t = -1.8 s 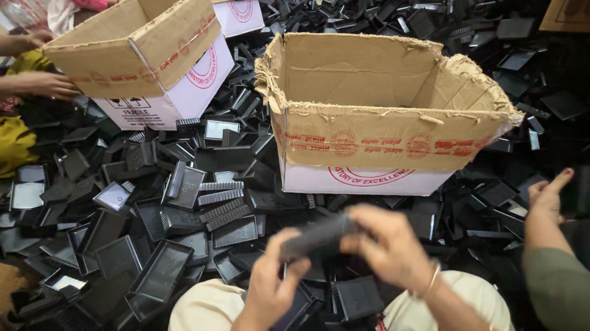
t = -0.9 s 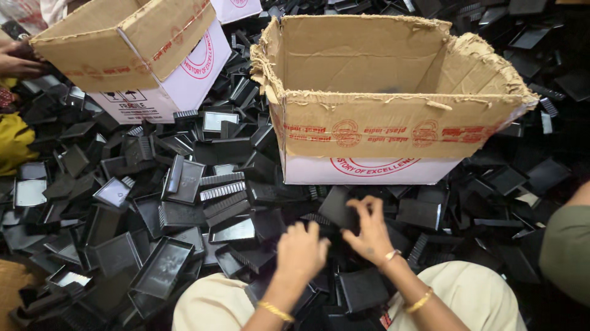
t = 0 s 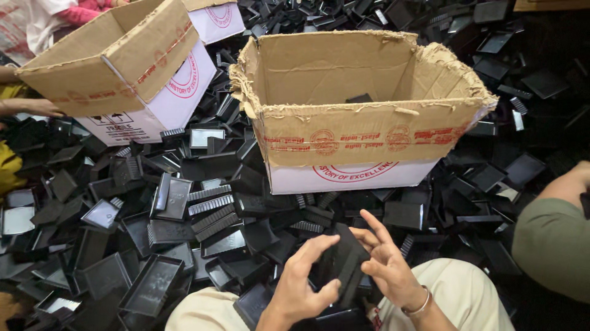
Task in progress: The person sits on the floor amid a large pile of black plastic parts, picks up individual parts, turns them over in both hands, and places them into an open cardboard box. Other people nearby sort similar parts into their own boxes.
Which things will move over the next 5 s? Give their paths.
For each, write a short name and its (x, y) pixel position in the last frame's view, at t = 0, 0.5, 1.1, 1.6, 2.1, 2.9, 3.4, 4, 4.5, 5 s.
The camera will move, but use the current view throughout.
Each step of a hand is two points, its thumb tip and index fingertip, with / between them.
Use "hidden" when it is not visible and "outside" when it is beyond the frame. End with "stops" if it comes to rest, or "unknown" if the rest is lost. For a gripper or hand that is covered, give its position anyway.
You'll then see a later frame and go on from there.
black plastic case half: (351, 260) (355, 242) (369, 25) hidden hidden hidden hidden hidden hidden hidden
black plastic case half: (330, 267) (347, 245) (367, 27) hidden hidden hidden hidden hidden hidden hidden
black plastic case half: hidden hidden hidden (283, 244) (304, 248) (310, 272) (298, 240) hidden hidden hidden
black plastic case half: hidden hidden hidden hidden hidden (301, 275) (296, 244) hidden hidden hidden
left hand: (336, 286)/(333, 239) (341, 276)/(331, 237) (282, 232)/(273, 215) (240, 255)/(236, 237) (240, 286)/(246, 243) (323, 314)/(293, 232) (279, 263)/(266, 234) (229, 251)/(232, 224) (256, 270)/(251, 251) (234, 266)/(233, 259)
right hand: (364, 266)/(360, 213) (377, 232)/(364, 211) (344, 130)/(353, 111) (294, 240)/(291, 222) (321, 273)/(316, 249) (323, 296)/(309, 241) (339, 217)/(334, 200) (297, 258)/(260, 243) (293, 255)/(262, 235) (323, 247)/(327, 213)

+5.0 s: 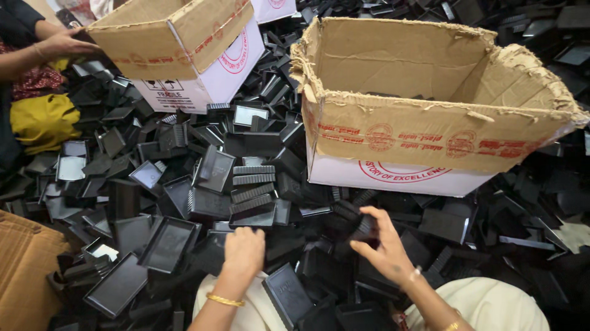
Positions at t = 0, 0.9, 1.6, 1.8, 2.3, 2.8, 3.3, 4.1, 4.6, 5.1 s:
black plastic case half: (362, 228) (375, 273) (360, 279) (358, 268) (371, 261) (435, 117) hidden hidden hidden hidden
black plastic case half: hidden (293, 278) (347, 282) (347, 272) (369, 256) (432, 115) hidden hidden hidden hidden
black plastic case half: hidden hidden hidden hidden hidden hidden (282, 229) (308, 236) (325, 254) (349, 275)
left hand: (259, 245)/(258, 239) (292, 279)/(290, 251) (367, 312)/(342, 280) (363, 308)/(345, 269) (358, 292)/(340, 254) (304, 229)/(301, 211) (299, 256)/(299, 245) (303, 246)/(300, 247) (324, 257)/(329, 240) (356, 310)/(352, 263)
right hand: (353, 243)/(361, 210) (389, 272)/(382, 240) (361, 289)/(364, 239) (371, 293)/(368, 237) (396, 261)/(382, 228) (437, 152)/(460, 129) (316, 263)/(328, 246) (360, 287)/(371, 272) (369, 288)/(361, 252) (381, 291)/(369, 242)

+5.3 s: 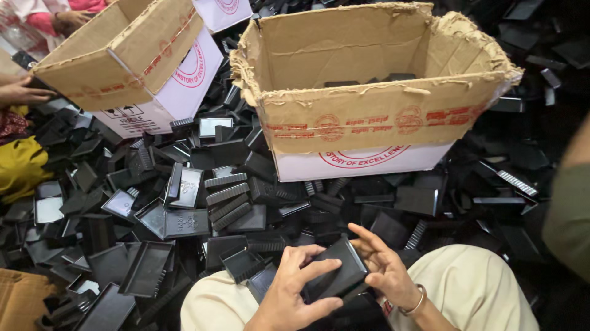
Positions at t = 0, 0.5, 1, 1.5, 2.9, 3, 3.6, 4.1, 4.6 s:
black plastic case half: (334, 270) (339, 273) (395, 28) (389, 76) (389, 76) (389, 76) hidden hidden hidden
black plastic case half: (338, 273) (344, 276) (394, 30) (389, 78) (389, 78) (389, 78) hidden hidden hidden
black ribbed plastic case: hidden hidden hidden hidden (364, 233) (358, 234) (382, 75) hidden hidden
black plastic case half: hidden hidden hidden hidden hidden hidden hidden (334, 210) (337, 259)
left hand: (336, 307)/(334, 264) (330, 305)/(333, 265) (288, 214)/(288, 204) (330, 235)/(319, 215) (350, 268)/(341, 233) (341, 259)/(333, 230) (309, 219)/(311, 212) (309, 234)/(310, 223) (278, 214)/(264, 195)
right hand: (369, 278)/(351, 226) (370, 275)/(360, 225) (384, 115)/(398, 92) (377, 223)/(377, 213) (389, 234)/(397, 200) (377, 236)/(377, 206) (351, 203)/(354, 195) (336, 219)/(342, 206) (346, 261)/(353, 233)

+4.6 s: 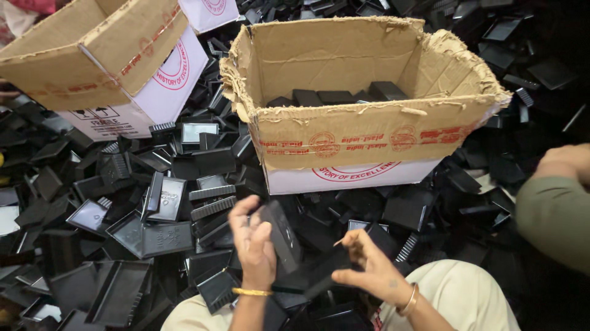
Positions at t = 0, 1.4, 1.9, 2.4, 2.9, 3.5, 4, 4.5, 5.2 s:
black plastic case half: (280, 236) (388, 28) (406, 91) (406, 91) (406, 91) (406, 91) (406, 91) hidden hidden
black plastic case half: (324, 271) (388, 31) (405, 93) (405, 93) (405, 93) hidden hidden hidden hidden
black plastic case half: hidden hidden (218, 230) (226, 233) (224, 261) (318, 282) (323, 285) (359, 87) hidden
black plastic case half: hidden hidden hidden hidden (302, 229) (340, 273) (335, 282) (362, 89) hidden
left hand: (267, 228)/(253, 208) (223, 182)/(207, 165) (223, 228)/(204, 217) (239, 247)/(213, 227) (243, 273)/(215, 249) (323, 322)/(315, 272) outside/(324, 280) (267, 226)/(249, 195) (243, 247)/(212, 208)
right hand: (336, 275)/(342, 245) (335, 144)/(343, 122) (261, 234)/(277, 219) (332, 227)/(337, 202) (285, 245)/(297, 237) (343, 309)/(350, 227) (344, 303)/(354, 228) (373, 149)/(378, 123) (326, 250)/(327, 238)

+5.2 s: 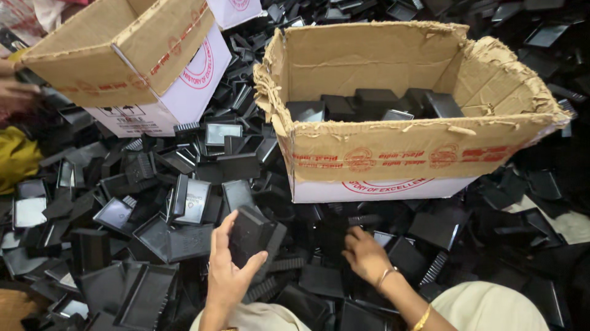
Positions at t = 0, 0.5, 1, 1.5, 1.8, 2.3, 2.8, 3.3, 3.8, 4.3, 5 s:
black plastic case half: (255, 241) (272, 254) (342, 284) (347, 282) (388, 130) (413, 108) (413, 108) (413, 108) (413, 108) (413, 108) hidden
black plastic case half: hidden (336, 231) (358, 281) (350, 285) (389, 132) (412, 109) (412, 109) (412, 109) (412, 109) (412, 109) hidden
black plastic case half: hidden hidden hidden hidden hidden (350, 226) (401, 226) (424, 232) (366, 281) (368, 283) (397, 64)
black plastic case half: hidden hidden hidden hidden hidden hidden hidden hidden (348, 291) (354, 287) (395, 62)
left hand: (263, 253)/(235, 213) (284, 281)/(262, 237) (342, 321)/(348, 279) (328, 306)/(330, 267) (303, 254)/(297, 229) (315, 295)/(310, 274) (339, 270)/(331, 257) (348, 268)/(350, 261) (359, 267)/(361, 246) outside/(373, 286) (255, 181)/(243, 168)
right hand: (342, 256)/(344, 244) (340, 256)/(348, 231) (366, 319)/(388, 233) (377, 300)/(373, 236) (421, 186)/(417, 163) (346, 274)/(339, 258) (403, 255)/(417, 217) (431, 260)/(454, 220) (371, 313)/(363, 249) (380, 329)/(367, 245) (404, 126)/(443, 80)

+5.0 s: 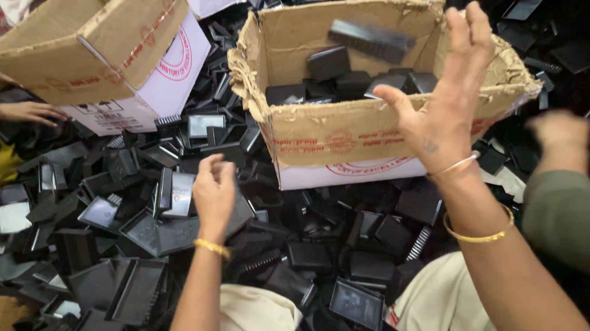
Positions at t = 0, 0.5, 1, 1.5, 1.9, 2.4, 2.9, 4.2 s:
black plastic case half: (371, 41) (386, 88) (386, 88) (386, 88) (386, 88) hidden hidden hidden
black plastic case half: (369, 40) (386, 86) (386, 86) (386, 86) (386, 86) hidden hidden hidden
black plastic case half: hidden (229, 186) (262, 226) (327, 253) (322, 251) (414, 64) hidden hidden
black plastic case half: hidden (298, 202) (316, 240) (339, 249) (324, 255) (414, 66) hidden hidden
black plastic case half: hidden hidden hidden hidden hidden hidden (202, 187) (390, 63)
black plastic case half: hidden hidden hidden (233, 218) (233, 218) (233, 218) (250, 212) (389, 65)
left hand: (240, 170)/(227, 158) (250, 195)/(221, 174) (269, 242)/(254, 212) (338, 294)/(328, 245) (314, 267)/(302, 237) (242, 190)/(223, 174) (223, 196)/(188, 173) (234, 198)/(233, 181)
right hand: (377, 101)/(410, 51) (282, 198)/(289, 197) (313, 269)/(316, 223) (330, 294)/(340, 218) (341, 243)/(333, 217) (257, 225)/(250, 209) (250, 236)/(249, 182) (374, 120)/(408, 81)

